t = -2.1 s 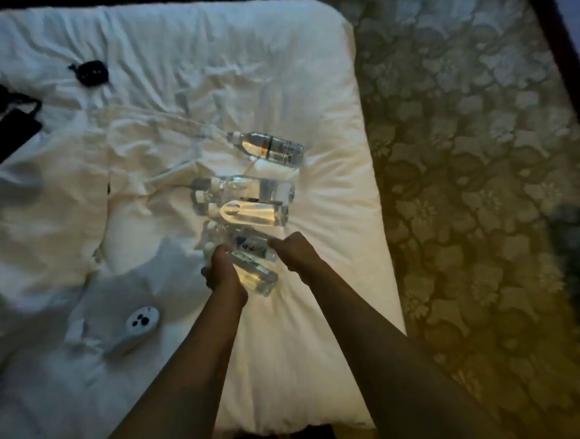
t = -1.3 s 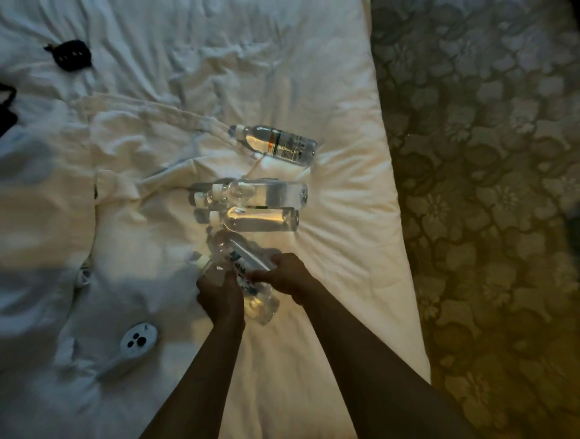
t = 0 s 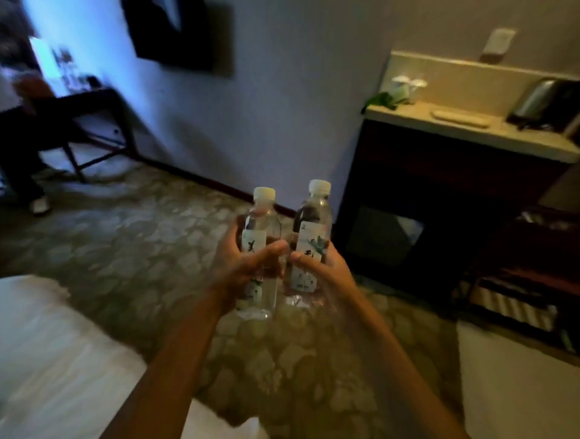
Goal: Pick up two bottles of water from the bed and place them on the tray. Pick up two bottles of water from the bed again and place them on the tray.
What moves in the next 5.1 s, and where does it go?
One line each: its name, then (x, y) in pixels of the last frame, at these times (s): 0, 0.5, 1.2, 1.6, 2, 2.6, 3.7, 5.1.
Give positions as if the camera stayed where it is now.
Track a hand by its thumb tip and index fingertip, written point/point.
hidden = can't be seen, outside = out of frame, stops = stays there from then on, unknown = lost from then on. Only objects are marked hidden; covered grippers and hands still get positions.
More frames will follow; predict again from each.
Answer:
clear water bottle with white cap: (258, 256) (463, 188) (471, 136) (469, 111) (467, 79) (451, 87) stops
clear water bottle with white cap: (309, 246) (517, 191) (506, 136) (495, 112) (488, 83) (469, 86) (464, 90) (472, 82)
left hand: (294, 245)/(275, 212) (487, 182)/(465, 161) (490, 131)/(475, 124) (485, 107)/(473, 99) (479, 80)/(470, 68) (463, 86)/(453, 76) (434, 106)/(430, 100) (424, 94)/(427, 92)
right hand: (296, 256)/(304, 237) (483, 198)/(486, 193) (488, 140)/(492, 138) (481, 116)/(484, 114) (475, 87)/(478, 86) (458, 96)/(466, 89) (452, 99)/(463, 94) (443, 91)/(447, 87)

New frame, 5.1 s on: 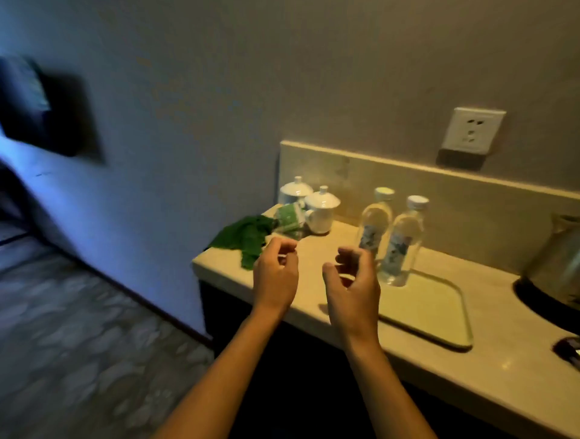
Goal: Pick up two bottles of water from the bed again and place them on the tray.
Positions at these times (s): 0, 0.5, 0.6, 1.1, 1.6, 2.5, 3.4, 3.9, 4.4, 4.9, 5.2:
clear water bottle with white cap: hidden hidden hidden hidden hidden hidden hidden hidden outside outside (72, 359)
clear water bottle with white cap: hidden hidden hidden hidden hidden hidden hidden hidden outside outside (100, 414)
left hand: (293, 253)/(300, 248) outside unknown
right hand: (328, 259)/(340, 248) outside outside unknown

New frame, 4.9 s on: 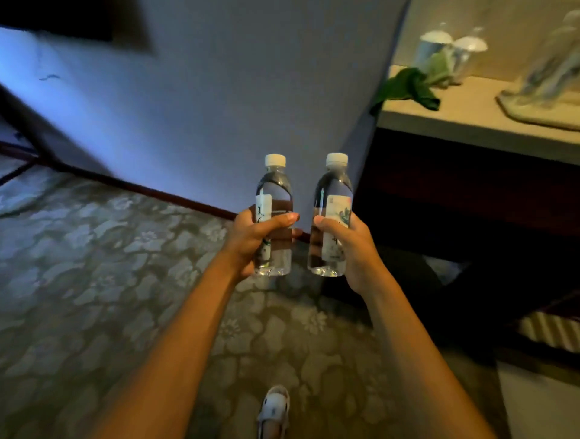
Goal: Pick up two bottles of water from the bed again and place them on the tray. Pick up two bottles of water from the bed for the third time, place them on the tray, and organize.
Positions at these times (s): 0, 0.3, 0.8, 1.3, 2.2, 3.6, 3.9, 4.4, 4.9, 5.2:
clear water bottle with white cap: (274, 217) (371, 172) (504, 144) outside (541, 72) (543, 69) (543, 69) hidden hidden hidden
clear water bottle with white cap: (331, 217) (420, 194) (566, 152) outside outside outside outside hidden hidden hidden
left hand: (299, 219)/(288, 212) (393, 173)/(383, 172) (540, 143)/(529, 137) outside outside/(541, 55) outside/(530, 46) (512, 98)/(493, 98) (177, 266)/(191, 258) outside outside
right hand: (319, 220)/(323, 214) (407, 190)/(409, 187) (562, 144)/(556, 142) outside (579, 74)/outside (570, 88)/outside (520, 119)/(520, 114) (231, 240)/(228, 250) outside outside

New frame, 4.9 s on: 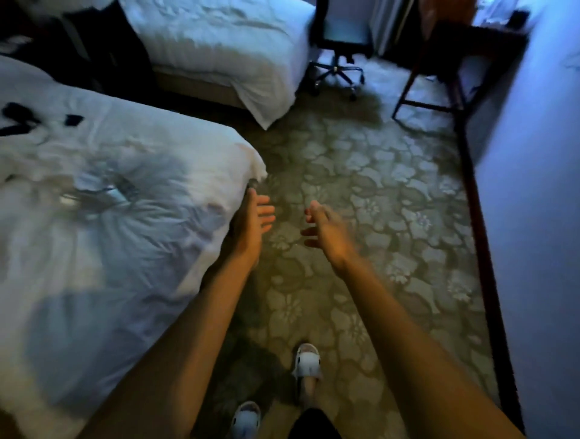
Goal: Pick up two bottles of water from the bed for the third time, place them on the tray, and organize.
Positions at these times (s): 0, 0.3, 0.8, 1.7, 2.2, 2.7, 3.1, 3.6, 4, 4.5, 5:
clear water bottle with white cap: (91, 198) (91, 198) (91, 198) (73, 181) (92, 204) (32, 196) outside outside hidden hidden hidden
clear water bottle with barcode label: (118, 184) (118, 184) (118, 184) (110, 168) (127, 187) (69, 178) outside outside hidden hidden hidden
left hand: (252, 190)/(271, 199) (211, 177)/(234, 186) (110, 170)/(134, 172) (77, 172)/(76, 185) (97, 195)/(79, 210) (14, 178)/(24, 194) outside outside unknown
right hand: (311, 202)/(302, 214) (269, 161)/(265, 176) (164, 142)/(171, 156) (106, 162)/(116, 167) (118, 190)/(129, 189) (61, 182)/(60, 191) outside outside unknown

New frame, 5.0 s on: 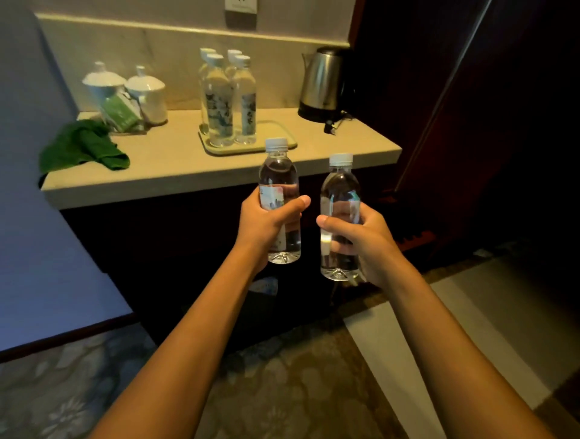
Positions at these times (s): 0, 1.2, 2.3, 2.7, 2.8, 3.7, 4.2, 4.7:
clear water bottle with white cap: (280, 203) (278, 98) (286, 100) (278, 96) (277, 95) (272, 104) stops
clear water bottle with barcode label: (340, 219) (281, 60) (284, 68) (269, 74) (270, 68) (275, 67) (270, 63) (264, 65)
left hand: (306, 201)/(293, 191) (294, 106)/(265, 83) (295, 110)/(270, 75) (289, 104)/(259, 77) (289, 103)/(259, 77) (287, 101)/(259, 89) (204, 78)/(220, 92) (197, 81)/(223, 92)
right hand: (319, 219)/(325, 206) (260, 86)/(263, 75) (274, 93)/(267, 89) (268, 107)/(257, 86) (267, 106)/(259, 88) (279, 120)/(264, 86) (267, 114)/(262, 87) (259, 122)/(269, 91)

